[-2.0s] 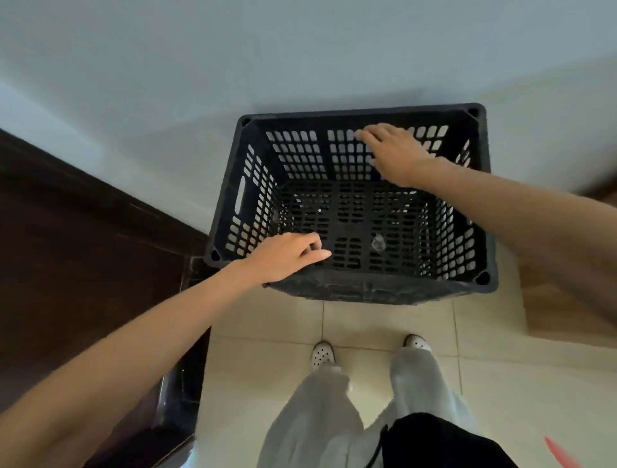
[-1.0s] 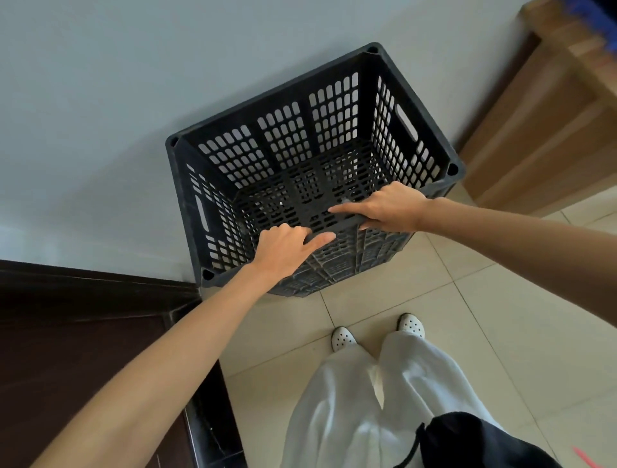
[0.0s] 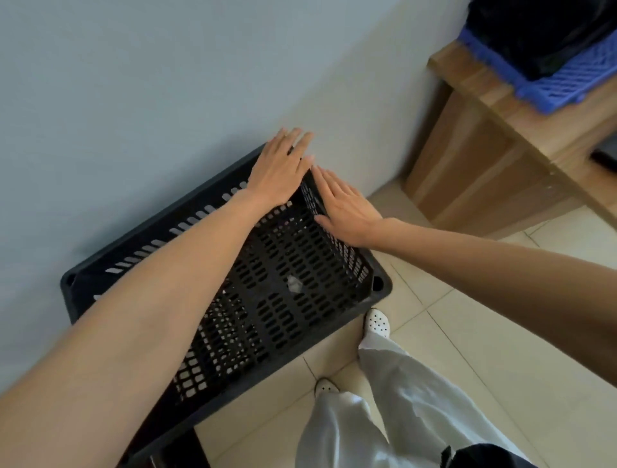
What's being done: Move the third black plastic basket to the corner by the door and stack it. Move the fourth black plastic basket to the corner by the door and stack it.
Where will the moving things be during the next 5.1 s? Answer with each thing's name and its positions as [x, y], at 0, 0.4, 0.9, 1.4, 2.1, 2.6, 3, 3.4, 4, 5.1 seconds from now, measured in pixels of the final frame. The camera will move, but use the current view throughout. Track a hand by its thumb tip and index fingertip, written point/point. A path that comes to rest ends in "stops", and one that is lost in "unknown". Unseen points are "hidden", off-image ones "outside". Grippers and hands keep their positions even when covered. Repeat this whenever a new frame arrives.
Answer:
left hand: [306, 158]/[305, 134] [306, 156]/[305, 134] [157, 253]/[144, 216] [117, 295]/[89, 260] [116, 334]/[53, 314] [140, 353]/[76, 353] [112, 395]/[45, 403] outside outside unknown
right hand: [316, 215]/[316, 165] [316, 215]/[312, 161] [208, 214]/[177, 183] [155, 260]/[103, 240] [113, 280]/[39, 287] [116, 319]/[48, 337] [116, 338]/[41, 360] outside outside unknown

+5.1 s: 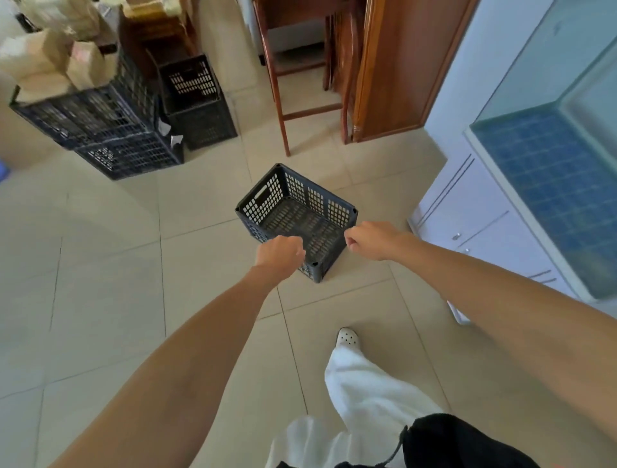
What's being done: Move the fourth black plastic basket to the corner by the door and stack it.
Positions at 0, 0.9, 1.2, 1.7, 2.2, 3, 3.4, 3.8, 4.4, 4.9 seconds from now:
black plastic basket: [297, 218] [295, 220] [296, 233] [299, 237] [313, 200] [327, 164] [344, 198] [347, 272] [415, 425] outside
left hand: [298, 246]/[295, 253] [265, 206]/[257, 214] [277, 223]/[259, 227] [273, 218]/[258, 221] [271, 150]/[257, 152] [302, 55]/[294, 59] [345, 87]/[342, 86] [375, 169]/[379, 163] [563, 398]/[582, 375] outside
right hand: [353, 238]/[355, 243] [316, 177]/[316, 179] [324, 194]/[324, 186] [329, 195]/[332, 189] [347, 144]/[351, 146] [354, 119]/[352, 120] [355, 173]/[354, 180] [330, 287]/[328, 300] outside outside

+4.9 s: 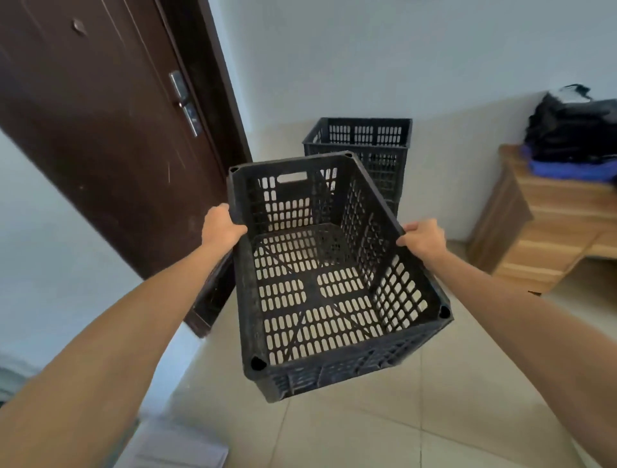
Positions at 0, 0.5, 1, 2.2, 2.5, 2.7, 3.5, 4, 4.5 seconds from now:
black plastic basket: [326, 275] [341, 161] [351, 122] [352, 123] [356, 128] [355, 116] [340, 107] [350, 93] [359, 92]
left hand: [245, 229]/[236, 218] [277, 102]/[270, 104] [301, 76]/[296, 78] [299, 77]/[313, 61] [298, 78]/[315, 66] [301, 80]/[318, 67] [303, 78]/[302, 78] [328, 82]/[325, 77] [354, 68]/[346, 80]
right hand: [397, 243]/[394, 234] [396, 104]/[396, 102] [391, 67]/[394, 67] [382, 66]/[383, 55] [330, 67]/[331, 53] [303, 78]/[308, 63] [325, 88]/[320, 76] [374, 81]/[370, 77] [388, 80]/[383, 74]

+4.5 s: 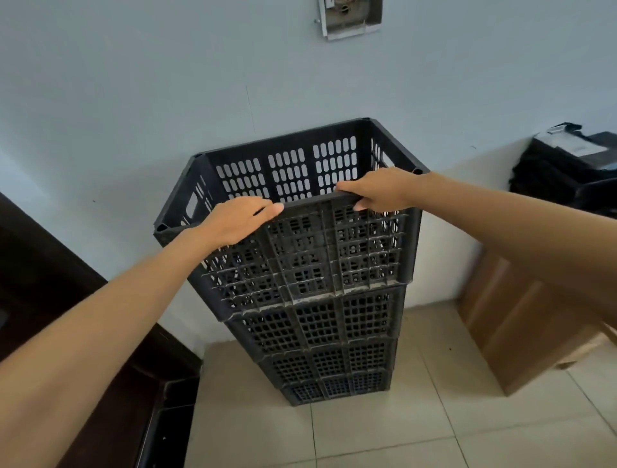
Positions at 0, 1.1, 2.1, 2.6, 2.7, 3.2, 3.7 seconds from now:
black plastic basket: [294, 217] [304, 210] stops
left hand: [282, 205]/[269, 219] [319, 176]/[325, 161] [338, 143]/[346, 115] [269, 161]/[268, 132] [268, 161]/[267, 131] [213, 184]/[197, 152] [190, 200]/[159, 190]
right hand: [354, 205]/[339, 193] [355, 176]/[360, 148] [349, 141]/[350, 105] [317, 156]/[296, 130] [317, 156]/[295, 130] [274, 147]/[247, 124] [208, 203]/[163, 182]

